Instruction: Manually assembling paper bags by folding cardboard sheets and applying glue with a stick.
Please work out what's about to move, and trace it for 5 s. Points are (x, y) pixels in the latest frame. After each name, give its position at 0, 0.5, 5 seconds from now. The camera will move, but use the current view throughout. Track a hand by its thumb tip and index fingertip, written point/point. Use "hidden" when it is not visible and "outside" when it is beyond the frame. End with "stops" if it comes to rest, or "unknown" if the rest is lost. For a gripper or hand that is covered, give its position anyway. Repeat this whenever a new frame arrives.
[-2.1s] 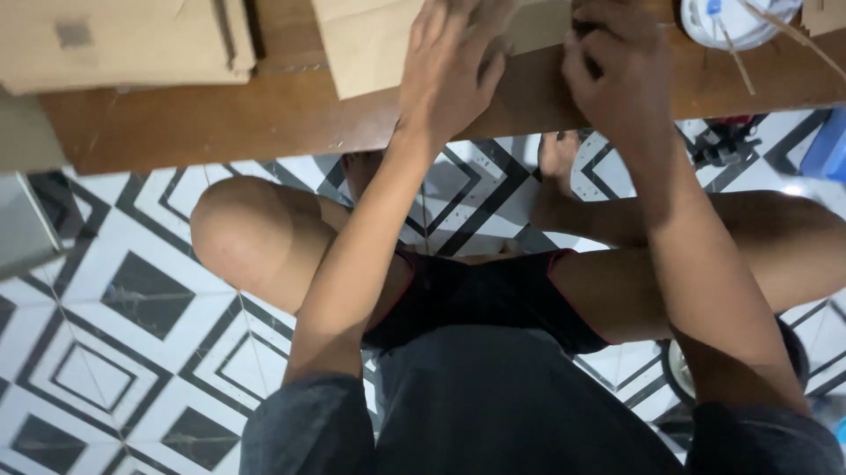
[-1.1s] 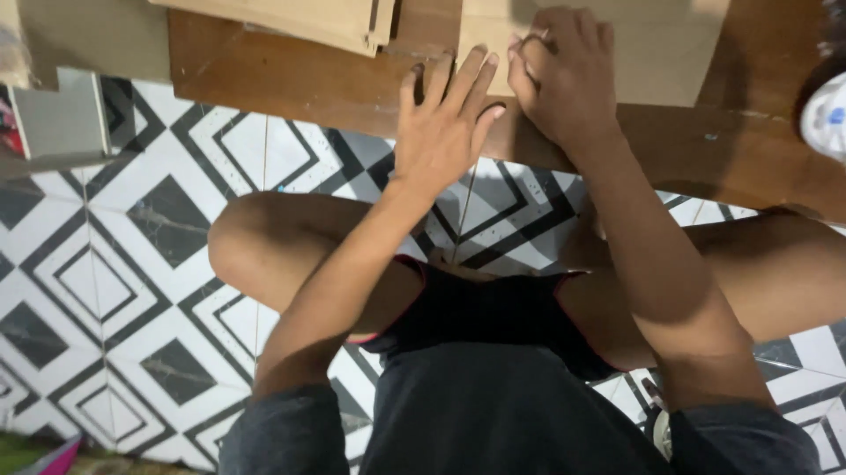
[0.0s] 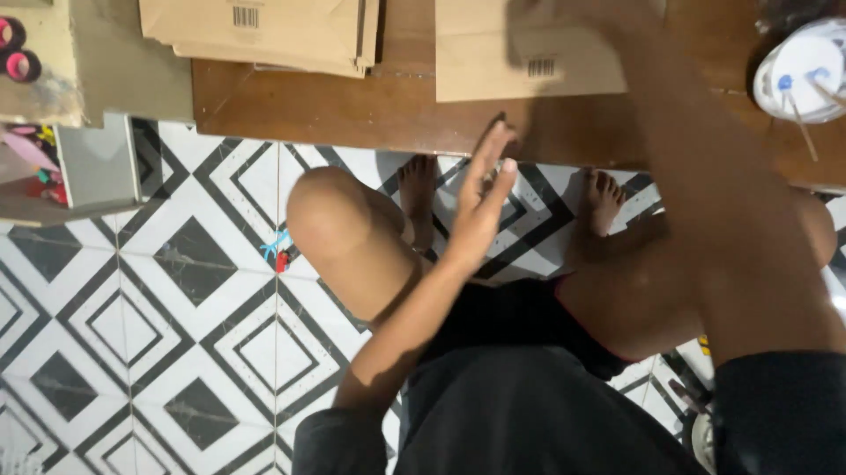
brown paper bag: (542, 33) (542, 62) hidden
left hand: (519, 170)/(503, 122) (504, 187)/(514, 181) outside
right hand: (506, 16)/(524, 24) outside outside

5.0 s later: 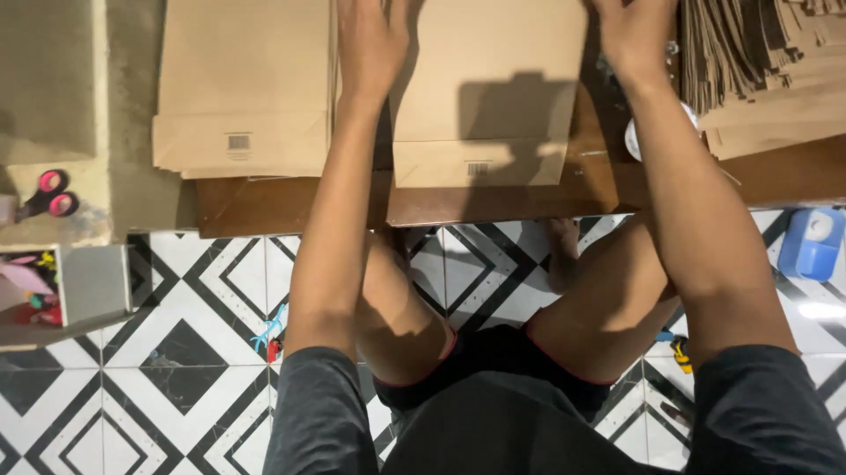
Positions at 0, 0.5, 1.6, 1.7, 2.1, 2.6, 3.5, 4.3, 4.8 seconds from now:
brown paper bag: (486, 73) (475, 82) (477, 89) (480, 87) (474, 85) (477, 81) (491, 88) (468, 92) (471, 90)
blue-tipped glue stick: hidden (673, 144) (673, 144) (673, 144) (673, 144) (673, 144) (673, 144) (666, 159) (711, 100)
left hand: outside (456, 131)/(475, 109) (446, 162)/(471, 70) (446, 163)/(474, 68) (451, 132)/(495, 124) (484, 177)/(504, 157) (497, 183)/(531, 112) (510, 162)/(530, 122) (512, 161)/(533, 119)
right hand: outside (488, 164)/(488, 143) (550, 159)/(536, 142) (551, 161)/(541, 148) (535, 155)/(531, 148) (550, 156)/(547, 151) (562, 164)/(537, 92) (689, 192)/(671, 171) (706, 116)/(705, 107)

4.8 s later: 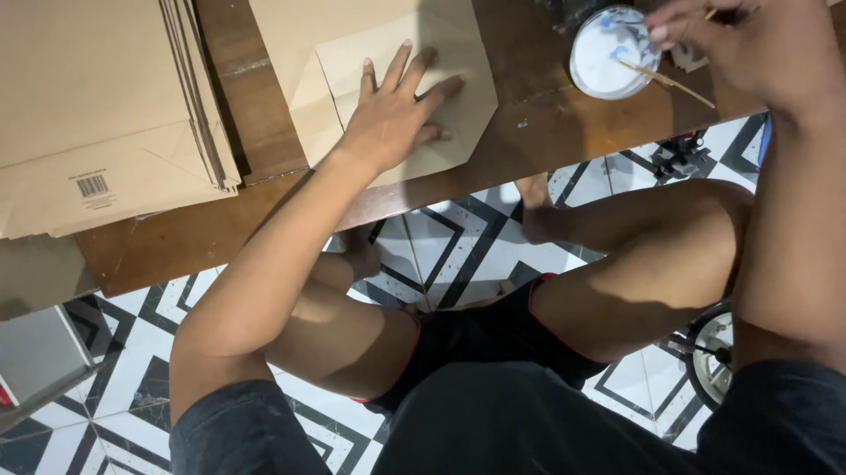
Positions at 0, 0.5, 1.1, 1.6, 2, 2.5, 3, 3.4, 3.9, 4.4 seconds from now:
brown paper bag: (374, 63) (375, 64) (385, 74) (397, 88) (400, 91) (401, 90) (410, 80) (415, 77) (412, 82) (404, 87)
blue-tipped glue stick: (654, 21) (635, 10) (579, 7) (448, 53) (448, 50) (434, 38) (342, 96) (300, 121) (302, 126) (324, 110)
left hand: (445, 135)/(457, 81) (448, 134)/(455, 79) (446, 151)/(463, 100) (455, 157)/(469, 109) (460, 158)/(477, 106) (460, 159)/(475, 103) (469, 150)/(458, 93) (466, 149)/(452, 104) (465, 150)/(447, 103) (462, 149)/(434, 99)
right hand: (657, 34)/(654, 23) outside (605, 3)/(596, 5) (477, 28)/(484, 32) (496, 12)/(488, 25) (487, 5)/(482, 25) (402, 69)/(403, 61) (354, 98)/(358, 92) (354, 112)/(359, 109) (397, 97)/(371, 91)

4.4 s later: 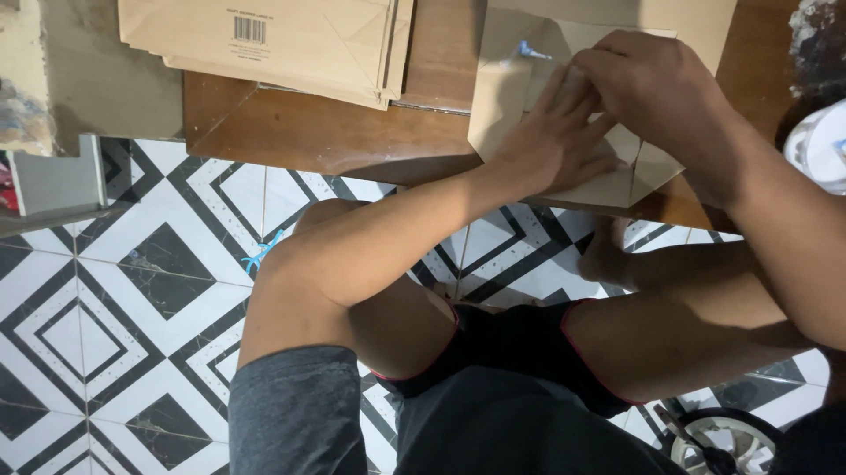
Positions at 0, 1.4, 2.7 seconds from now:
brown paper bag: (598, 73) (610, 52) (632, 52)
blue-tipped glue stick: (562, 62) (569, 41) (600, 48)
left hand: (620, 163)/(621, 101) (494, 109)/(489, 47) (517, 111)/(522, 45)
right hand: (601, 81)/(582, 62) (601, 62)/(586, 51) (626, 57)/(617, 50)

